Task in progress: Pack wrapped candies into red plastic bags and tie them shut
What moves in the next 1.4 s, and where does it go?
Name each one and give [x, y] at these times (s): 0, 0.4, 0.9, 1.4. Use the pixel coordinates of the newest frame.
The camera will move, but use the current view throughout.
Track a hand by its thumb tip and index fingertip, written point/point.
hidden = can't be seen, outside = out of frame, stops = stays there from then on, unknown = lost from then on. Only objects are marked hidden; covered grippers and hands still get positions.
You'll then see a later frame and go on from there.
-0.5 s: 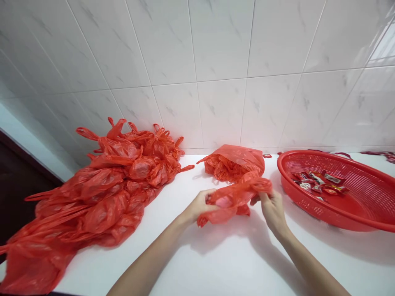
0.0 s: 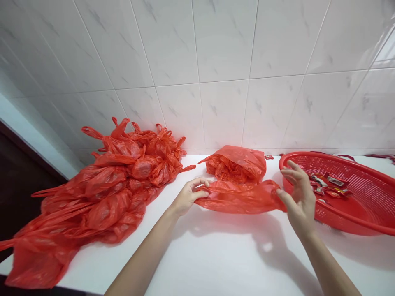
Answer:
red plastic bag: [239, 198] [227, 204] [230, 203] [231, 204]
left hand: [210, 194]/[206, 189] [208, 205]/[209, 208] [210, 200]/[213, 197] [198, 207]/[212, 196]
right hand: [273, 187]/[273, 176] [243, 203]/[245, 206] [238, 198]/[245, 200] [252, 203]/[253, 203]

